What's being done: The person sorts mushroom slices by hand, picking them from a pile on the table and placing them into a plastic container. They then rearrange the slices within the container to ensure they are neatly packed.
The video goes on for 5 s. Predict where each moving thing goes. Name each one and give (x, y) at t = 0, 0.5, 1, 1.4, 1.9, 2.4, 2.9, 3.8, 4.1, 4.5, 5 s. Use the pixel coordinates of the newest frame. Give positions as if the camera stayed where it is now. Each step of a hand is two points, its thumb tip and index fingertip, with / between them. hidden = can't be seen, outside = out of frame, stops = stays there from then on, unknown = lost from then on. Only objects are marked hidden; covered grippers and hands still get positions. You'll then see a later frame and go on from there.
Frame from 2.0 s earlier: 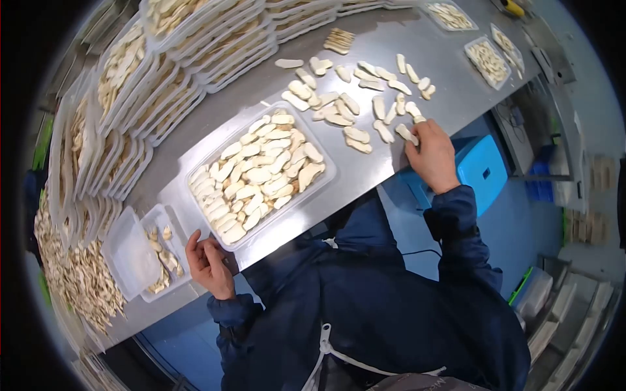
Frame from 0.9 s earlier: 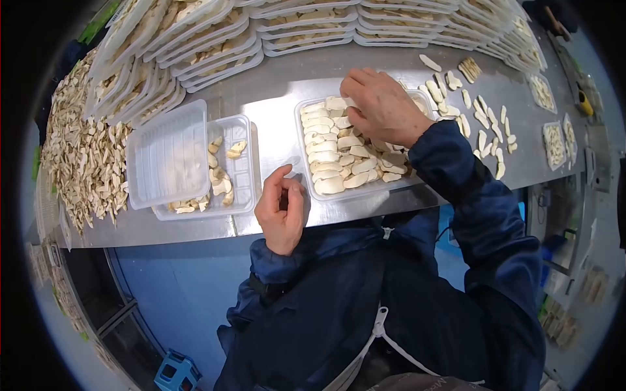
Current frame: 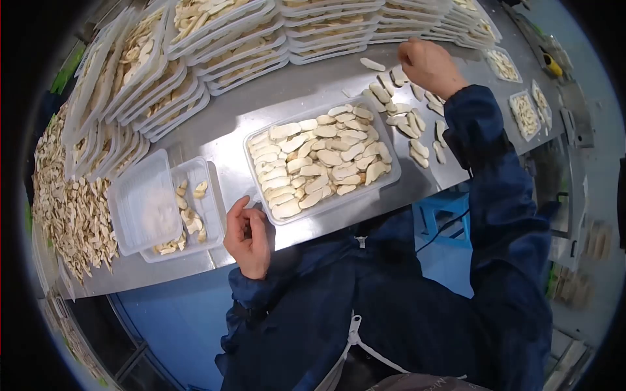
long pale mushroom slice: (372, 65) (366, 68) (368, 72) (372, 69) (294, 121) (280, 137) (282, 139) stops
broad pale mushroom slice: (379, 93) (379, 93) (379, 93) (379, 93) (379, 93) (379, 93) (379, 93) (379, 93) (372, 80) (287, 149) (284, 145)
right hand: (407, 63)/(406, 59) (375, 66)/(373, 57) (378, 71)/(367, 61) (384, 71)/(381, 63) (310, 123)/(312, 113) (290, 140)/(290, 130) (293, 139)/(290, 126) (389, 84)/(387, 77) (381, 84)/(381, 74) (305, 150)/(301, 140) (300, 145)/(298, 136)

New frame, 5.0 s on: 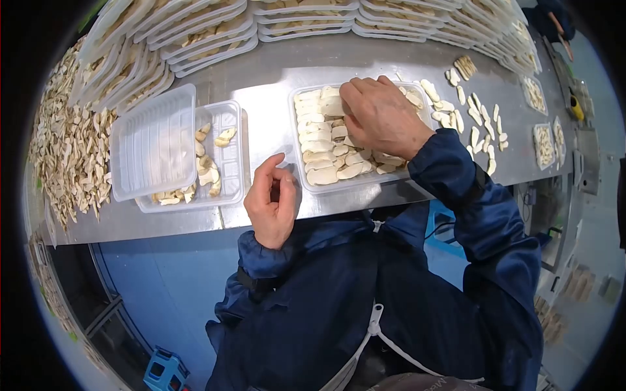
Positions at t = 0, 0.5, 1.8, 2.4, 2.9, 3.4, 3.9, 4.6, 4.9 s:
narrow pale mushroom slice: (429, 90) (429, 90) (431, 92) (432, 91) (431, 92) (436, 87) (340, 117) (335, 120) (341, 120)
right hand: (354, 113)/(354, 103) (480, 65)/(481, 63) (437, 101)/(442, 97) (445, 98)/(447, 96) (445, 97)/(445, 92) (447, 97)/(452, 92) (363, 123)/(366, 112) (356, 122)/(360, 111) (458, 80)/(461, 73)

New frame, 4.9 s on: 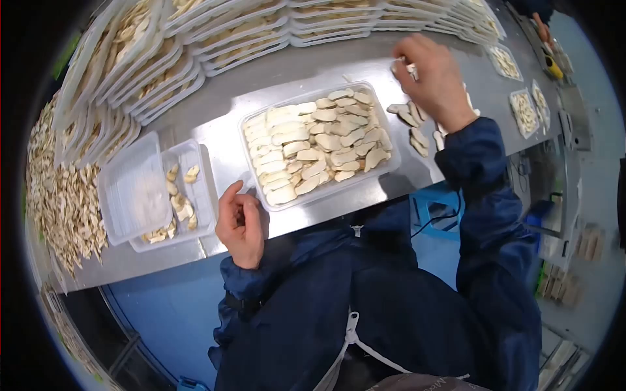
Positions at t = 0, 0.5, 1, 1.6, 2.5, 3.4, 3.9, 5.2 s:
long white mushroom slice: hidden hidden (423, 85) (424, 174) (424, 171) (418, 180) (404, 167) (294, 145)
right hand: (398, 67)/(399, 59) (421, 92)/(422, 86) (436, 89)/(430, 78) (439, 179)/(436, 165) (435, 176)/(440, 167) (430, 190)/(432, 175) (413, 177)/(418, 162) (319, 148)/(310, 129)

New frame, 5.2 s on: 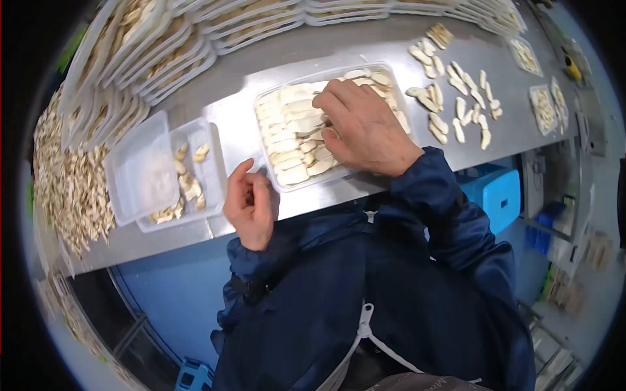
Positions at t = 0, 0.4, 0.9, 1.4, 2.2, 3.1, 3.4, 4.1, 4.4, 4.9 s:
oblong pale mushroom slice: (417, 93) (417, 93) (417, 93) (417, 92) (434, 154) (337, 135) (309, 132) stops
right hand: (334, 127)/(325, 107) (444, 113)/(449, 103) (457, 94)/(455, 88) (428, 89)/(422, 84) (463, 164)/(460, 152) (361, 143)/(360, 130) (328, 138)/(327, 128) (346, 133)/(340, 111) (504, 122)/(507, 119) (489, 108)/(490, 101)

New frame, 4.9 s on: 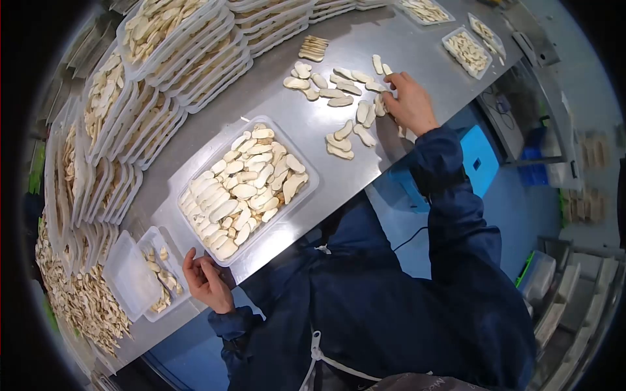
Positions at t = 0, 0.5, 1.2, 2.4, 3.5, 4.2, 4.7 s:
slim white mushroom slice: (364, 135) (364, 135) (364, 135) hidden (365, 134) (231, 228) (226, 228)
right hand: (388, 93)/(388, 84) (382, 90)/(384, 85) (237, 221)/(231, 217) (288, 138)/(289, 131) (368, 141)/(374, 131) (246, 229)/(235, 222) (238, 228)/(229, 222)

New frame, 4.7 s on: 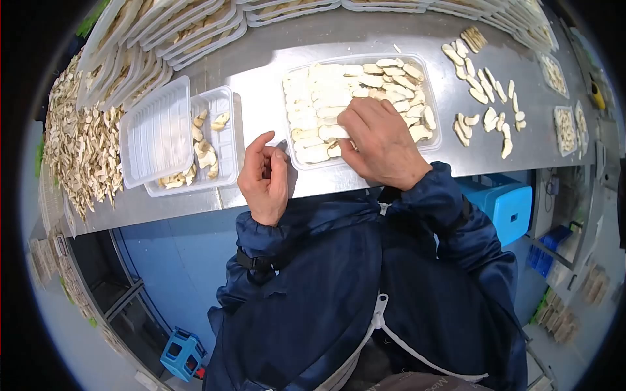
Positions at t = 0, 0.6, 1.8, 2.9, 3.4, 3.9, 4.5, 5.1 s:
short pale mushroom slice: hidden hidden (509, 95) (490, 79) (479, 138) (480, 138) (470, 138) (336, 149)
right hand: (351, 139)/(350, 127) (493, 124)/(498, 117) (526, 116)/(523, 109) (498, 85)/(498, 82) (488, 147)/(486, 139) (483, 149)/(490, 143) (462, 140)/(469, 127) (357, 149)/(350, 137)

